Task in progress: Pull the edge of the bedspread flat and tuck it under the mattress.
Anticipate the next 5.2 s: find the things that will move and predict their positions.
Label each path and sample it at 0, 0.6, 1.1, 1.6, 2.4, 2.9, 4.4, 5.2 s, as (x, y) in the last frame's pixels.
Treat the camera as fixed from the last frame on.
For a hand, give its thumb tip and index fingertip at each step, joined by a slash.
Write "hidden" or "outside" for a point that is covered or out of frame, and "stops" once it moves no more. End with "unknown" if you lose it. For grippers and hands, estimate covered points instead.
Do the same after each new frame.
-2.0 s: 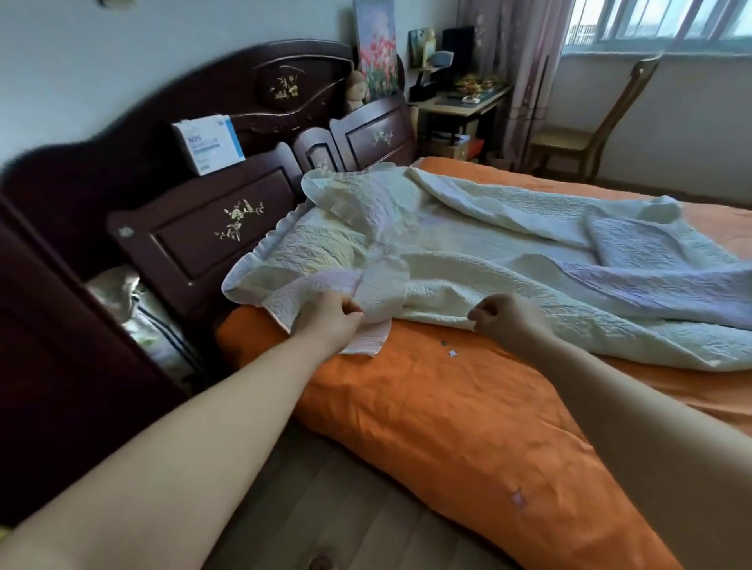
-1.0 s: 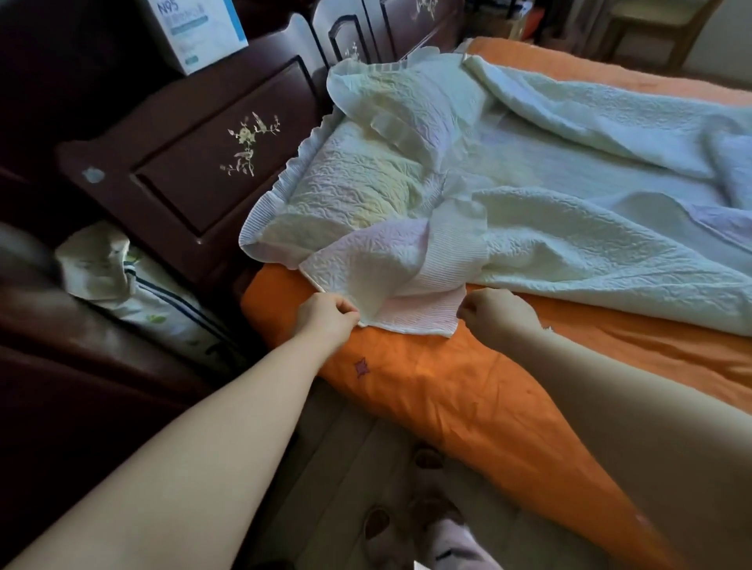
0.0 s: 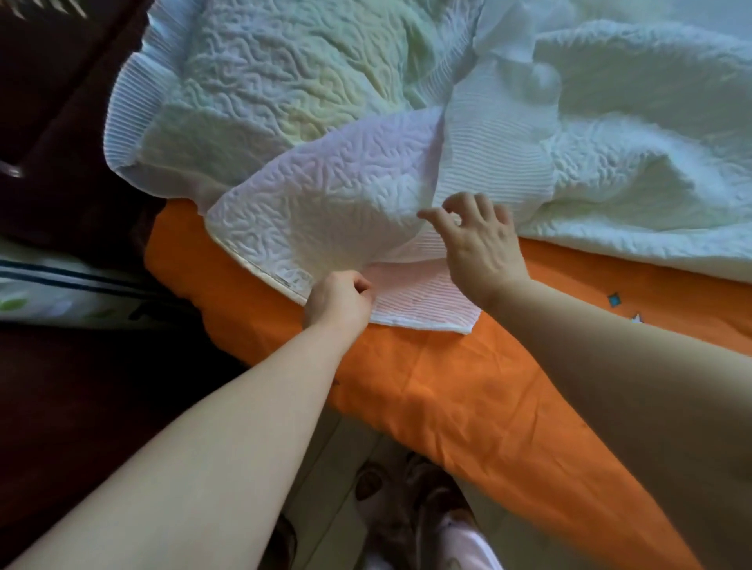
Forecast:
pastel quilted bedspread with ruffled edge: (576, 141) (585, 106) (661, 61) (696, 97) (458, 363) (371, 313) (386, 248) (548, 238)
left hand: (368, 288)/(373, 289) (417, 274)/(349, 259) (405, 236)/(318, 229) (214, 329)/(248, 307) (57, 400)/(86, 387) (113, 404)/(130, 395) (179, 265)/(155, 247) (398, 331)/(371, 325)
right hand: (466, 245)/(430, 208) (419, 180)/(409, 175) (405, 149)/(417, 171) (440, 313)/(442, 322) (234, 487)/(258, 517) (241, 479)/(259, 473) (260, 306)/(249, 285) (464, 313)/(447, 300)

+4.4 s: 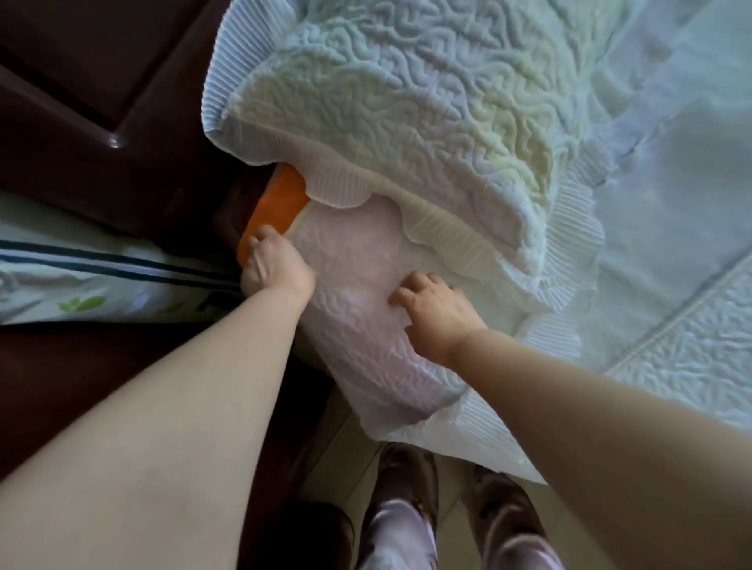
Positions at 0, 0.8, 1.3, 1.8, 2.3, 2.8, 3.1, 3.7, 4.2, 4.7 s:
pastel quilted bedspread with ruffled edge: (611, 270) outside outside outside outside outside outside outside outside outside
left hand: (299, 263)/(267, 240) (583, 362)/(541, 349) (645, 403)/(608, 370) (633, 464)/(619, 458) outside outside outside outside outside outside
right hand: (407, 321)/(387, 292) (660, 344)/(628, 324) (688, 349)/(686, 346) outside outside outside outside outside outside outside

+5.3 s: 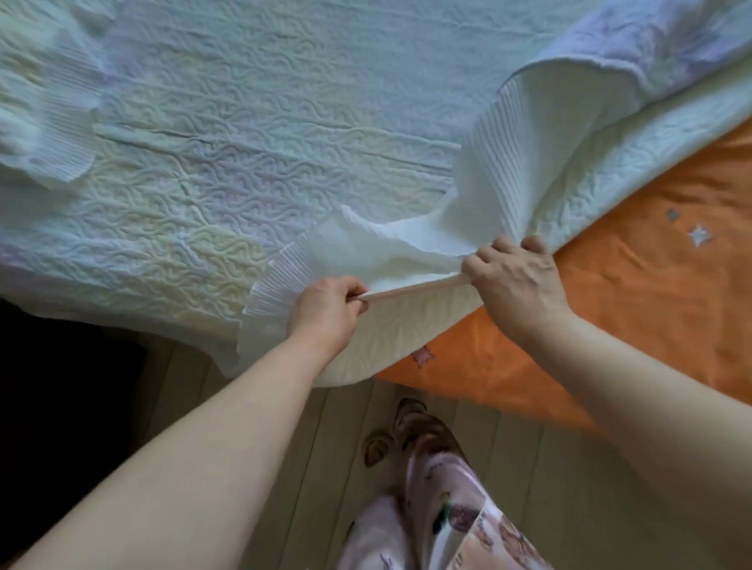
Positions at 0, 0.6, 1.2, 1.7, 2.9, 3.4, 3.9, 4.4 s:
pastel quilted bedspread with ruffled edge: (317, 147) (368, 235) (488, 339) (550, 367) (412, 145) (412, 145) outside (677, 206)
left hand: (366, 300)/(368, 292) (426, 394)/(430, 381) (473, 493)/(476, 479) (476, 504)/(485, 495) (638, 467)/(629, 456) outside outside (694, 312)/(681, 311)
right hand: (502, 278)/(489, 283) (584, 393)/(555, 388) (620, 515)/(595, 502) (620, 539)/(610, 552) outside/(726, 497) outside outside outside

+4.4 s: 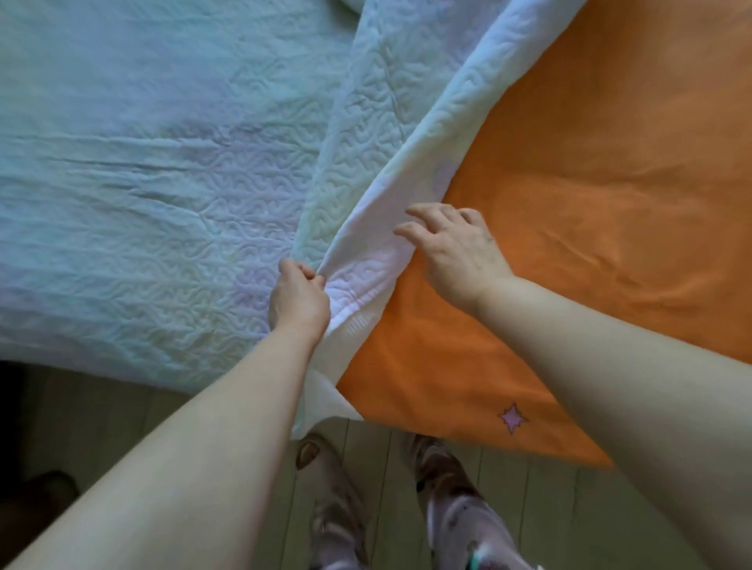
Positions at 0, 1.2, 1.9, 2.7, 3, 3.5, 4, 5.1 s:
pastel quilted bedspread with ruffled edge: (229, 170) (201, 163) (235, 243) (406, 380) (409, 374) (387, 283) (439, 227) (401, 184)
left hand: (314, 274)/(308, 275) (352, 333)/(347, 352) (428, 468)/(419, 462) outside/(503, 569) (476, 568)/(485, 560) (393, 467)/(391, 452) (530, 383)/(540, 364) (488, 343)/(484, 337)
right hand: (432, 247)/(399, 225) (411, 270)/(401, 240) (574, 432)/(535, 409) outside outside (626, 449)/(611, 406) (653, 358)/(672, 321) (601, 341)/(582, 334)

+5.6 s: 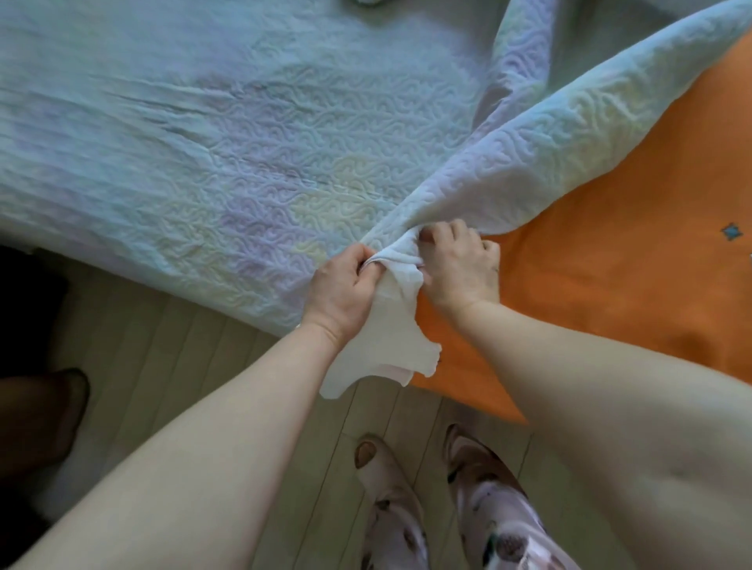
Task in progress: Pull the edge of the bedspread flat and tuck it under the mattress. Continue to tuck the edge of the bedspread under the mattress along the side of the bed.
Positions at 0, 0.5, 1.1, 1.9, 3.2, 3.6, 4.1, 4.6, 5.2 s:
pastel quilted bedspread with ruffled edge: (317, 129) (313, 132) (416, 284) (604, 359) (711, 290) (669, 226) (588, 196) (491, 194) (516, 214)
left hand: (378, 259)/(379, 269) (386, 331)/(387, 326) (545, 529)/(535, 559) outside outside outside/(725, 389) outside (580, 354)/(571, 343) (712, 383)/(595, 391)
right hand: (422, 259)/(426, 235) (470, 312)/(480, 323) (686, 538)/outside outside outside outside outside/(742, 321) (741, 317)/(682, 296) (675, 334)/(692, 334)

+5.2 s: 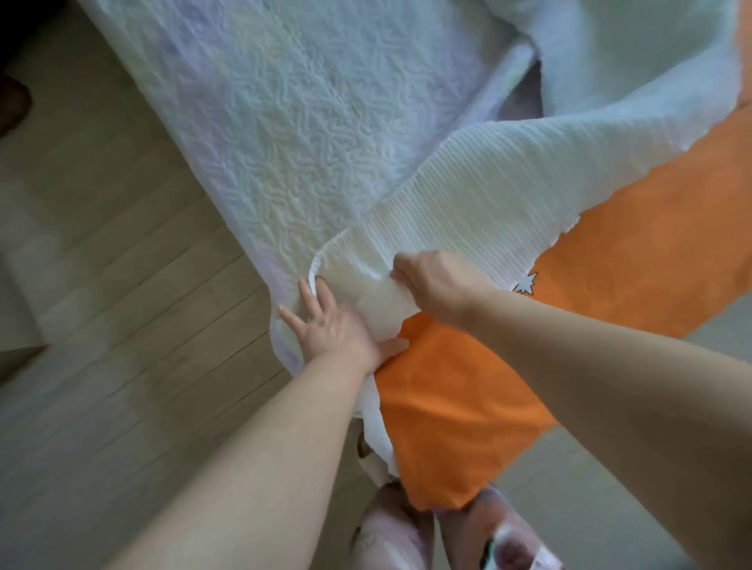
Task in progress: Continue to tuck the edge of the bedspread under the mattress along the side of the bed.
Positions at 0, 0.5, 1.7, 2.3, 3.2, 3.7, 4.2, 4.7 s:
pastel quilted bedspread with ruffled edge: (376, 123) (380, 125) (474, 253) (446, 250) (427, 89) (427, 89) (447, 108) (460, 99)
left hand: (406, 339)/(336, 303) (321, 344)/(334, 343) outside outside/(462, 560) (603, 324)/(589, 323) (639, 181)/(574, 191) (636, 246)/(564, 242) (607, 249)/(609, 261)
right hand: (393, 271)/(408, 283) (434, 355)/(430, 345) outside outside/(562, 558) (728, 292)/(673, 287) (703, 131)/(654, 115) (613, 137)/(556, 139) (620, 141)/(581, 152)

